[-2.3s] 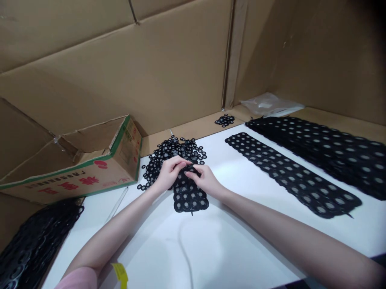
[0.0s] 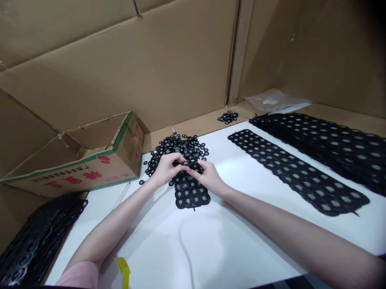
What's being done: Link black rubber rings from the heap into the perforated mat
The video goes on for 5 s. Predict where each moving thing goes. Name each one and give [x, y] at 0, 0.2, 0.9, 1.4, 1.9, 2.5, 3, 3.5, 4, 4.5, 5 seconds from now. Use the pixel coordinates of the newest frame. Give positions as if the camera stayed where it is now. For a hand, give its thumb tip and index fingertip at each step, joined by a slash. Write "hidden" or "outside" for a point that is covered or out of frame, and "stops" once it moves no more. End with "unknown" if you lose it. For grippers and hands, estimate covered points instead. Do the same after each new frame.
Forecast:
left hand: [189, 165]/[186, 166] [190, 164]/[185, 167] [189, 165]/[188, 163] [187, 159]/[177, 155] [183, 166]/[177, 163] [185, 175]/[185, 174] [188, 176]/[187, 175] [189, 178]/[191, 175] [187, 175]/[189, 173] stops
right hand: [186, 169]/[188, 169] [187, 169]/[190, 170] [187, 168]/[190, 169] [189, 165]/[190, 166] [186, 170]/[193, 173] [186, 170]/[181, 166] [186, 169]/[184, 165] [186, 170]/[184, 168] [189, 166]/[185, 171] [189, 165]/[190, 173] unknown

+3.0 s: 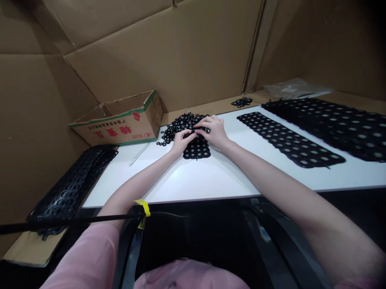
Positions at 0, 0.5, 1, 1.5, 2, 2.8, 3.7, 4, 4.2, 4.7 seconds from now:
right hand: [195, 128]/[194, 127] [195, 130]/[194, 131] [198, 130]/[194, 135] [199, 130]/[198, 136] unknown

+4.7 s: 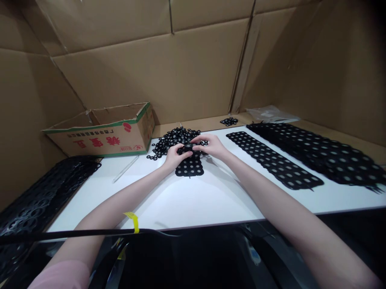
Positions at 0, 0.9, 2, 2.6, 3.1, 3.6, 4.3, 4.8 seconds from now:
small black rubber ring: hidden hidden hidden [190, 147] [208, 130] hidden hidden hidden
left hand: [193, 152]/[190, 150] [192, 150]/[191, 154] [193, 151]/[193, 154] [194, 151]/[195, 153] [194, 154]/[193, 156] [190, 143]/[187, 139] [187, 148]/[188, 137] [186, 149]/[187, 147]
right hand: [192, 148]/[191, 143] [189, 149]/[189, 145] [189, 148]/[190, 149] [191, 145]/[191, 149] [209, 129]/[206, 133] [202, 120]/[200, 127] [193, 144]/[193, 143] [189, 150]/[191, 147]

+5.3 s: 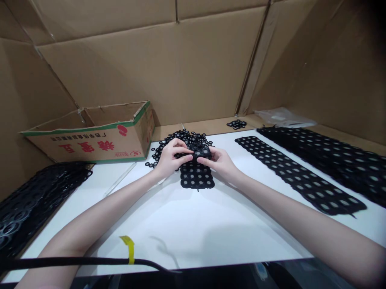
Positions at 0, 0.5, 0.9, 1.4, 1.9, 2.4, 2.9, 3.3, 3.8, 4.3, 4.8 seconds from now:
left hand: [193, 156]/[195, 153] [186, 144]/[185, 144] [169, 131]/[170, 130] [169, 139]/[173, 137] [168, 140]/[171, 138] [174, 137]/[179, 131] [200, 157]/[204, 150] [199, 153]/[201, 156] [197, 152]/[198, 158] [192, 139]/[194, 143] [175, 131]/[179, 132]
right hand: [197, 159]/[197, 154] [195, 160]/[198, 157] [196, 161]/[201, 160] [195, 160]/[199, 159] [194, 160]/[199, 159] [195, 159]/[198, 156] [195, 160]/[198, 161] [195, 158]/[197, 166] [194, 161]/[205, 169] [196, 158]/[198, 165] [196, 158]/[194, 159]

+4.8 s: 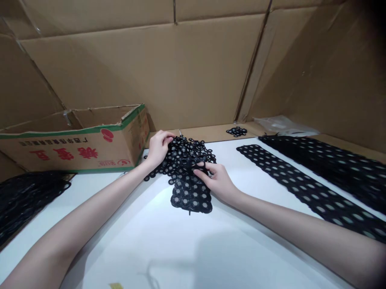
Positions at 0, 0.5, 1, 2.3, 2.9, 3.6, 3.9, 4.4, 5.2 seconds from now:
left hand: [171, 138]/[175, 138] [187, 158]/[192, 149] [193, 170]/[194, 159] [193, 169]/[186, 169] [188, 160]/[190, 162] [181, 146]/[182, 150] [165, 136]/[167, 138] [194, 164]/[200, 156] [196, 164]/[198, 173]
right hand: [194, 170]/[191, 171] [197, 164]/[196, 165] [199, 164]/[199, 166] [195, 170]/[197, 168] [193, 174]/[198, 172] [195, 173]/[201, 174] [195, 173]/[199, 173] [194, 170]/[196, 172] [194, 176]/[205, 188]

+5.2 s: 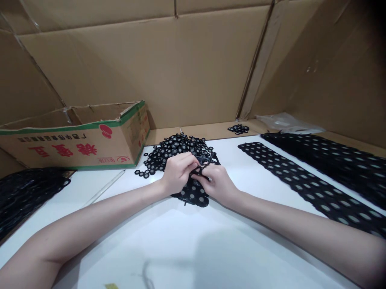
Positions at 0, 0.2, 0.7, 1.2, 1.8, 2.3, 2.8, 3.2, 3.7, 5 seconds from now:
black perforated rubber mat: [192, 188] [192, 188] [191, 189] [188, 187] [194, 177] [193, 176] [192, 176] [192, 177] [192, 177] [196, 178]
small black rubber ring: hidden hidden [195, 166] [169, 140] hidden hidden hidden hidden hidden hidden
left hand: [196, 161]/[198, 170] [195, 160]/[199, 168] [192, 159]/[198, 167] [171, 133]/[175, 140] [175, 145]/[181, 138] [193, 165]/[193, 157] [188, 163]/[189, 162] [184, 163]/[188, 165] [192, 161]/[193, 156] [172, 144]/[176, 140]
right hand: [194, 173]/[206, 186] [193, 172]/[208, 184] [192, 174]/[202, 185] [194, 174]/[194, 182] [200, 161]/[199, 163] [200, 161]/[200, 162] [195, 168]/[199, 166] stops

